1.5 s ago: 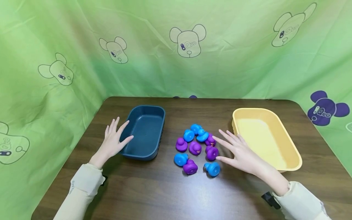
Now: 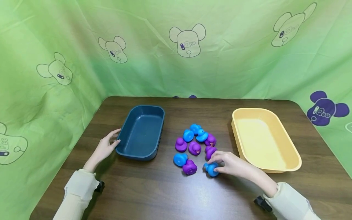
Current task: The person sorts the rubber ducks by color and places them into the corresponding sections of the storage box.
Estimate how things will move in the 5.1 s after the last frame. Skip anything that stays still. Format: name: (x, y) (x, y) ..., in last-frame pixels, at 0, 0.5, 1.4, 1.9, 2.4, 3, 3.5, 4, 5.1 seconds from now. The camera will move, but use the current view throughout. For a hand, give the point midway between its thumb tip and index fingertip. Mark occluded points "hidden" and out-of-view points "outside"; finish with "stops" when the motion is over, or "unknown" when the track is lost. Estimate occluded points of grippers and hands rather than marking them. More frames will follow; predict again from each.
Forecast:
blue rubber duck: (212, 169) (212, 170) (204, 162) (196, 154) (185, 150) (171, 146) (162, 145) (153, 144) (145, 145)
right hand: (219, 167) (220, 168) (212, 160) (204, 153) (194, 148) (179, 144) (171, 142) (162, 142) (155, 144)

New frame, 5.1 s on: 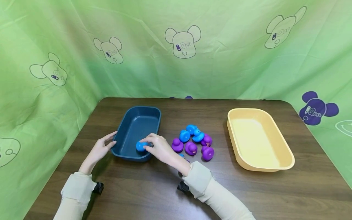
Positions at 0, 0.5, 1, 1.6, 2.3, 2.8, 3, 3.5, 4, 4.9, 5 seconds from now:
blue rubber duck: (141, 146) (150, 134) stops
right hand: (151, 144) (158, 148) (165, 150) (175, 153) (181, 156) (184, 157) stops

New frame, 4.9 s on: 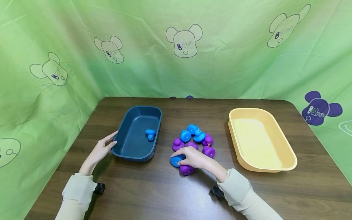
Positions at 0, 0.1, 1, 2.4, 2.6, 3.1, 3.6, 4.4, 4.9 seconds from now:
blue rubber duck: (177, 160) (177, 160) (172, 156) (161, 149) (159, 148) (154, 147) (150, 146) (146, 146) (145, 147)
right hand: (183, 160) (183, 160) (178, 156) (167, 149) (165, 148) (160, 147) (157, 146) (152, 146) (150, 146)

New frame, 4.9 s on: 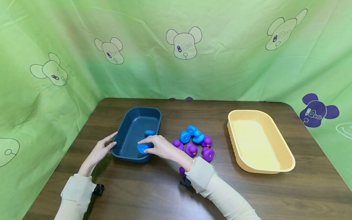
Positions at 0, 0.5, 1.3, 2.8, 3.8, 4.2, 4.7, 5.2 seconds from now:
right hand: (150, 147) (151, 148) (164, 146) (194, 133) (205, 133) stops

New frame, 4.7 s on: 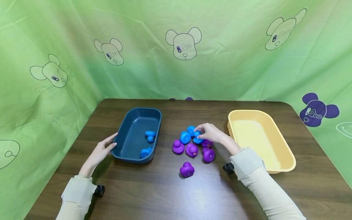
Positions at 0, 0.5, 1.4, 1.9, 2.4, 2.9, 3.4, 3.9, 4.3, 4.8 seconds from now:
blue rubber duck: (198, 137) (197, 136) (187, 132) (182, 131) (173, 131) (159, 133) (151, 135) (146, 138) (142, 140) (141, 142)
right hand: (205, 134) (204, 132) (194, 128) (189, 129) (180, 128) (167, 129) (159, 132) (153, 134) (149, 137) (148, 138)

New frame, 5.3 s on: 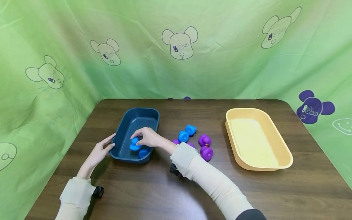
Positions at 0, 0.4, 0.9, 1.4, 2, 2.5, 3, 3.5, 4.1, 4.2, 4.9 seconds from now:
right hand: (142, 141) (141, 142) (147, 138) (161, 130) (177, 125) (185, 124) (192, 123) (196, 124) (197, 127) stops

